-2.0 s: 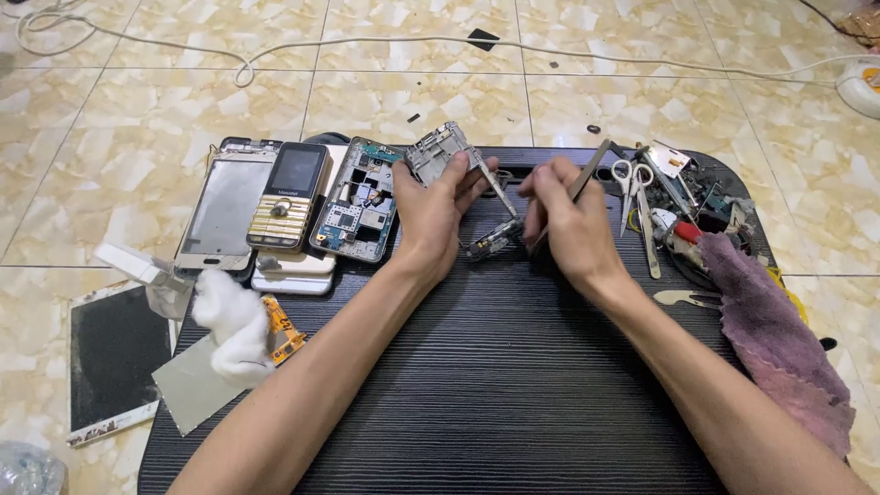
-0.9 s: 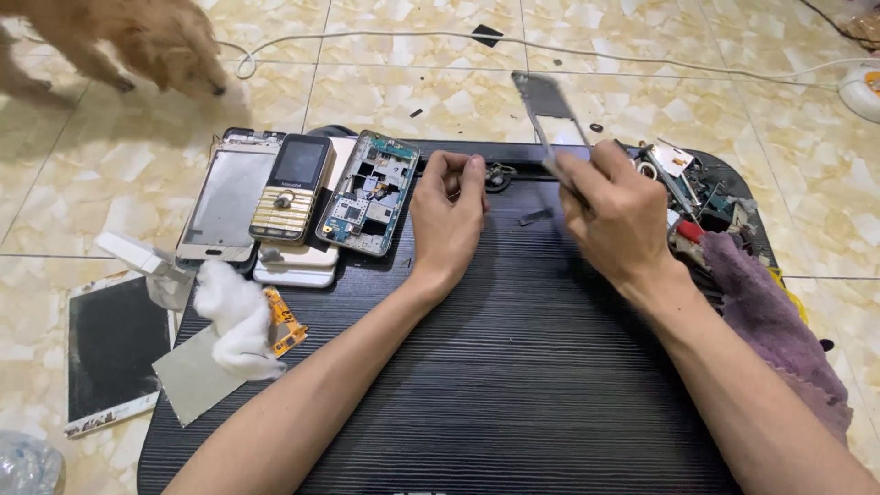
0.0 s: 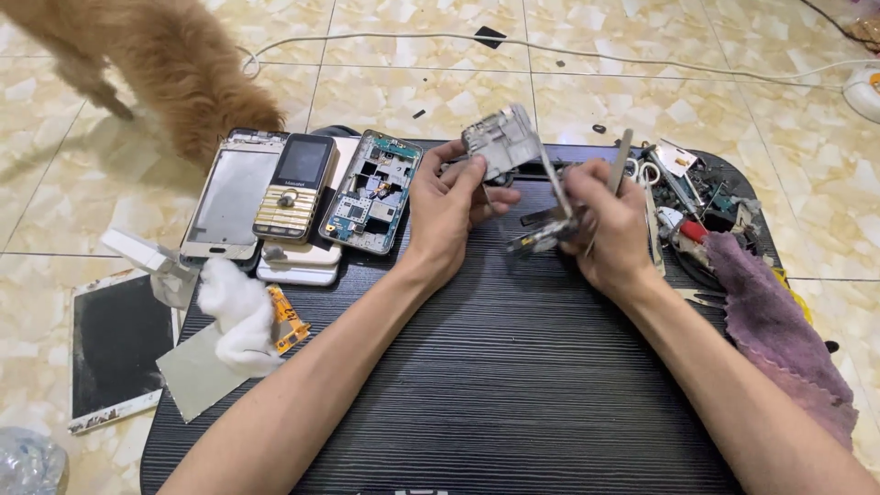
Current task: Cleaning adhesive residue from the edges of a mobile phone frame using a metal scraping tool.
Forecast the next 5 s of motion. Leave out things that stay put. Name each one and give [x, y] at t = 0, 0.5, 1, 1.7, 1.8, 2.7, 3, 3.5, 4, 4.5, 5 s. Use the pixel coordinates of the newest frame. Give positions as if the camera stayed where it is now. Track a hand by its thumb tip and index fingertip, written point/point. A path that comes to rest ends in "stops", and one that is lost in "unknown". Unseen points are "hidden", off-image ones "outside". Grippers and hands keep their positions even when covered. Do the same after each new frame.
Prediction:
gray metal phone mid-frame: [523, 179] [519, 218] [502, 209] [507, 221] [509, 219] [512, 218] [514, 220] [535, 170] [466, 151] [459, 157] [459, 167]
metal tweezers: [613, 182] [601, 186] [583, 173] [589, 177] [590, 175] [587, 178] [605, 172] [635, 171] [599, 190] [575, 226] [573, 229]
left hand: [476, 160]/[467, 147] [524, 189]/[517, 170] [501, 189]/[474, 147] [512, 204]/[490, 154] [514, 203]/[492, 152] [508, 215]/[499, 155] [505, 209]/[504, 145] [480, 150]/[503, 150] [462, 152]/[462, 145] [441, 158]/[440, 136] [435, 138]/[452, 118]
right hand: [569, 167]/[567, 181] [640, 127]/[576, 173] [547, 167]/[558, 162] [527, 177]/[540, 165] [530, 173]/[541, 163] [533, 169]/[538, 164] [557, 144]/[553, 145] [584, 154]/[597, 147] [558, 170]/[556, 154] [552, 210]/[546, 199] [550, 215]/[551, 211]

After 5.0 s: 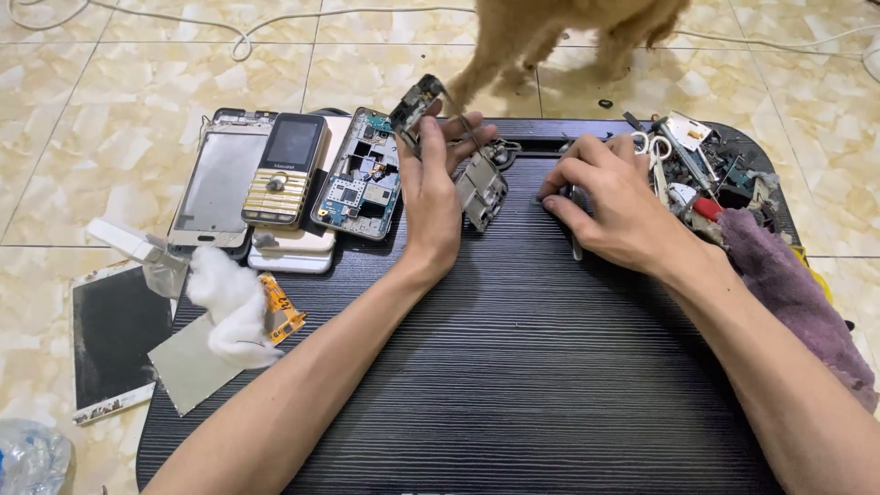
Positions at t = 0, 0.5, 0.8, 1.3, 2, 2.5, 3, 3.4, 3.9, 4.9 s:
gray metal phone mid-frame: [454, 151] [460, 140] [459, 134] [472, 134] [461, 135] [472, 132] [476, 131] [482, 132] [485, 133] [487, 138]
metal tweezers: [575, 214] [563, 224] [544, 230] [590, 164] stops
small dark scraping blade: [540, 199] [531, 201] [496, 162] [494, 170] [486, 179] hidden hidden hidden hidden hidden
left hand: [427, 120]/[445, 100] [409, 106]/[476, 68] [420, 113]/[477, 69] [434, 118]/[507, 112] [410, 115]/[491, 92] [426, 115]/[501, 93] [435, 118]/[505, 96] [445, 123]/[513, 101] stops
right hand: [550, 201]/[552, 196] [539, 198]/[538, 196] [509, 167]/[510, 155] [503, 173]/[506, 155] [492, 190]/[500, 169] [496, 187]/[504, 176] [493, 187]/[508, 179] [498, 174]/[528, 173] [500, 176]/[524, 170] [510, 173]/[536, 169]

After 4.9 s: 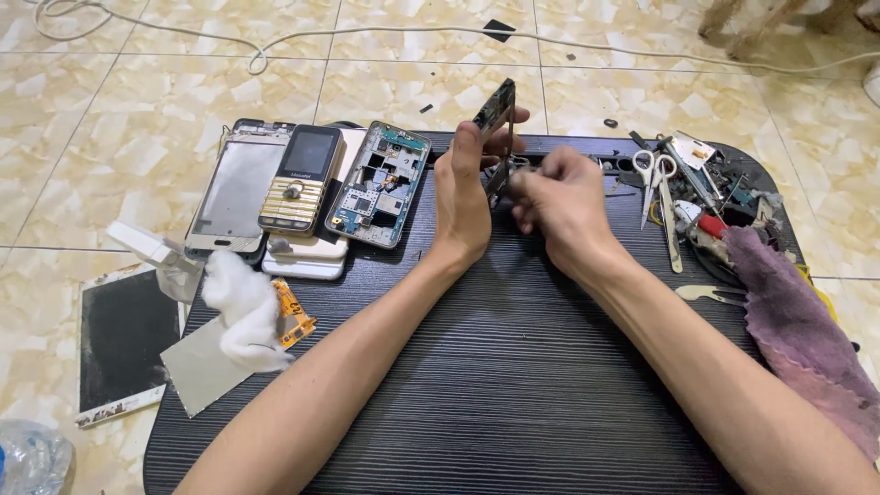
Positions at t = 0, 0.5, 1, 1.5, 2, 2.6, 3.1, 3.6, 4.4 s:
right hand: [516, 180]/[542, 176] [505, 193]/[526, 191] [517, 178]/[542, 179] [513, 182]/[537, 185] [515, 179]/[542, 180] [508, 188]/[532, 189] [504, 192]/[527, 199] [506, 188]/[528, 199] [504, 193]/[531, 205]

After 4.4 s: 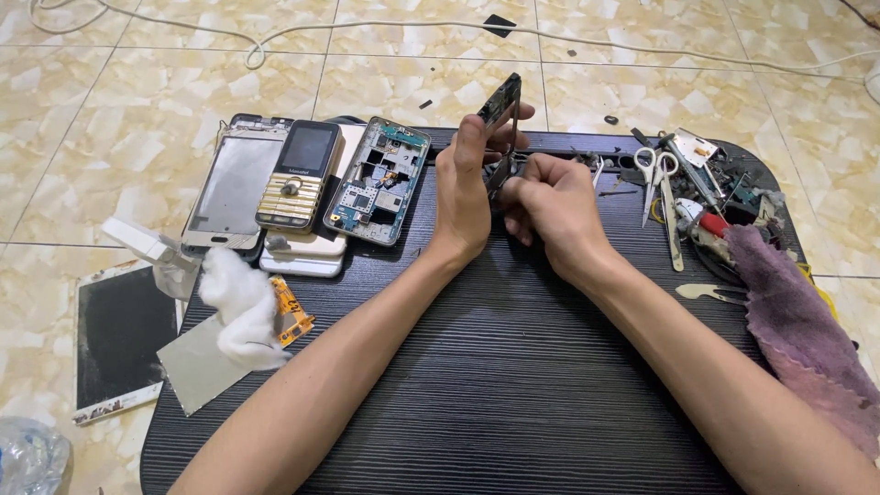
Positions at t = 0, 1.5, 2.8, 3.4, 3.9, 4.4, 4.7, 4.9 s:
gray metal phone mid-frame: [502, 139] [500, 139] [499, 138] [474, 140] [485, 138] stops
left hand: [470, 118]/[531, 108] [465, 119]/[528, 107] [463, 114]/[529, 105] [426, 118]/[508, 97] [445, 119]/[524, 109] [449, 114]/[525, 103] stops
right hand: [504, 192]/[532, 204] [504, 193]/[523, 207] [509, 188]/[531, 205] [497, 191]/[526, 198] [497, 195]/[519, 208] [510, 176]/[538, 182] [514, 170]/[505, 154] [503, 178]/[502, 151]

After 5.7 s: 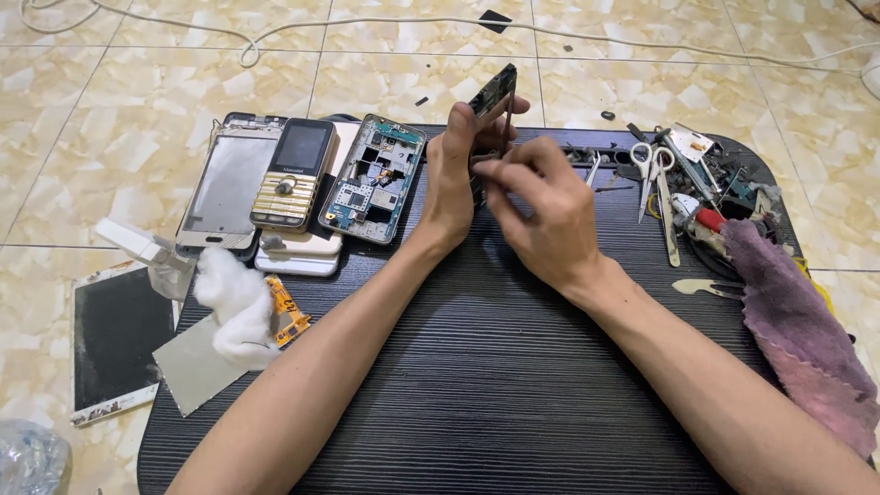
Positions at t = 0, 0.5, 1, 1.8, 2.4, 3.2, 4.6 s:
left hand: [458, 118]/[528, 112] [458, 107]/[526, 106] [463, 108]/[530, 110] [458, 103]/[543, 102] [446, 119]/[545, 134] [459, 108]/[547, 129] [448, 106]/[538, 128]

